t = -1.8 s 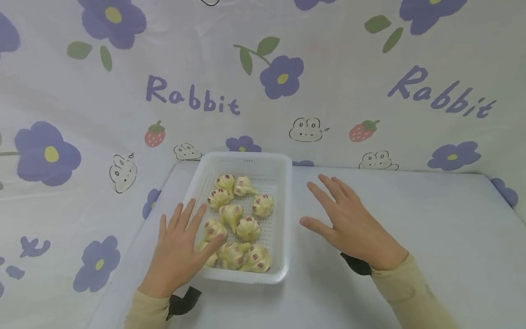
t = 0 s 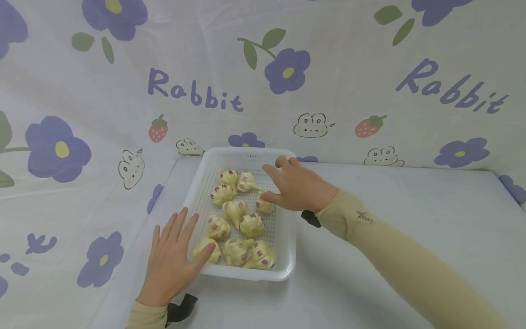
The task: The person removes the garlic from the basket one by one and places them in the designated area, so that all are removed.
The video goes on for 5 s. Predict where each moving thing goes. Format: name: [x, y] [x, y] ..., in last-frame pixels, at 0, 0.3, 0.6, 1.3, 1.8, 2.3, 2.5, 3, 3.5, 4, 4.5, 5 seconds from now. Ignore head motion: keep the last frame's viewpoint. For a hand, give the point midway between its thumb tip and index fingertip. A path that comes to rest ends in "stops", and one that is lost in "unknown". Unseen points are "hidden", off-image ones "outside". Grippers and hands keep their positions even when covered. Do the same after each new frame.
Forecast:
purple-spotted garlic bulb: [265, 203] [265, 203] [265, 203] hidden hidden hidden hidden hidden hidden [267, 172] [285, 166] [310, 161]
right hand: [268, 180] [261, 176] [260, 181] [260, 185] [263, 193] [264, 193] [263, 192] [261, 189] [260, 182] [267, 179] [285, 170] [307, 165]

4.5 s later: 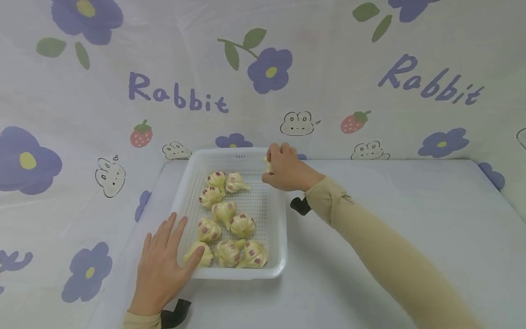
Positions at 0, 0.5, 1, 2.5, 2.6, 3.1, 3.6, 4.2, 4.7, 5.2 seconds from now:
purple-spotted garlic bulb: [272, 165] [297, 159] [302, 165] [301, 175] [301, 176] [301, 176] hidden hidden hidden hidden
right hand: [273, 169] [294, 163] [297, 166] [297, 174] [297, 174] [295, 171] [297, 165] [295, 162] [280, 159] [265, 160]

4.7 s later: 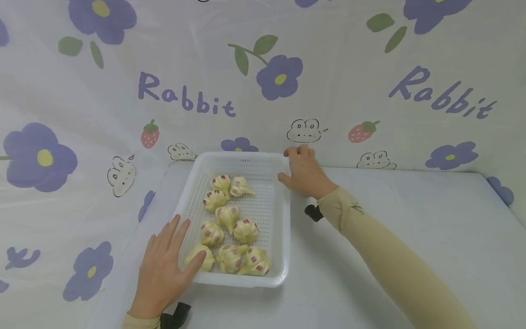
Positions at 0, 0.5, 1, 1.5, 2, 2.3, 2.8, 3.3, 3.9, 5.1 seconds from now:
right hand: [286, 164] [270, 165] [253, 167] [245, 165] [245, 166] [245, 170] [241, 180] [241, 185] stops

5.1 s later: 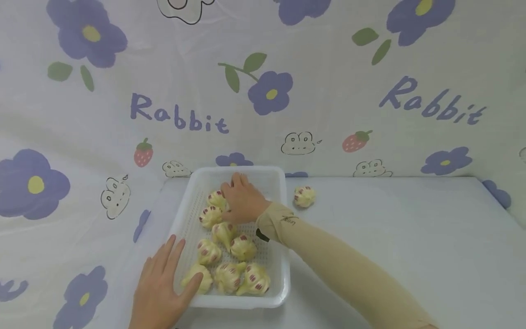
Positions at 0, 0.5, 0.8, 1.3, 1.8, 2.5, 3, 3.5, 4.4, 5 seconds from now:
pale garlic bulb with pointed stem: hidden [239, 192] [248, 190] [274, 184] [302, 178] [332, 177] [333, 185] [332, 190] stops
right hand: [235, 203] [243, 193] [249, 191] [270, 183] [297, 179] [321, 177] [321, 183] [322, 187] [320, 186] [323, 178]

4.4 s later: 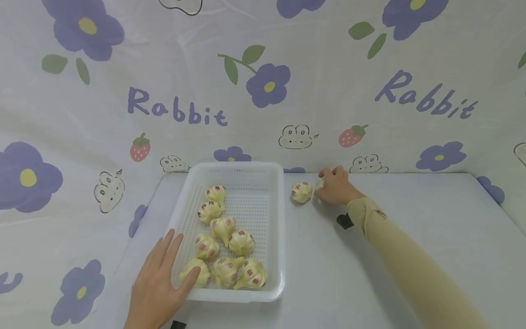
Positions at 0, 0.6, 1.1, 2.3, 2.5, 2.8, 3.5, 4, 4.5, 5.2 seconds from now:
right hand: [317, 182] [320, 174] [312, 173] [277, 180] [271, 181] [259, 184] [232, 194] [221, 201] [220, 207] [225, 218]

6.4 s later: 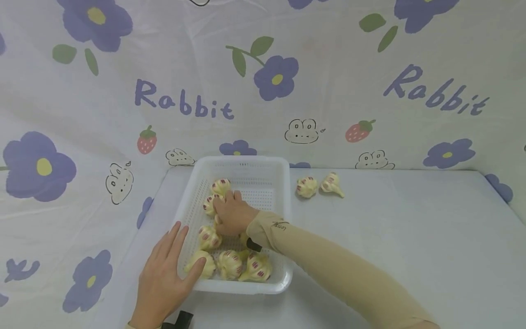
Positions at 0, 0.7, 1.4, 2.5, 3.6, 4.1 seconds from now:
yellowish garlic bulb with stem: [224, 219] [220, 207] [228, 202] [288, 182] [342, 179] [361, 179]
right hand: [230, 212] [225, 203] [237, 207] [287, 182] [332, 179] [348, 178]

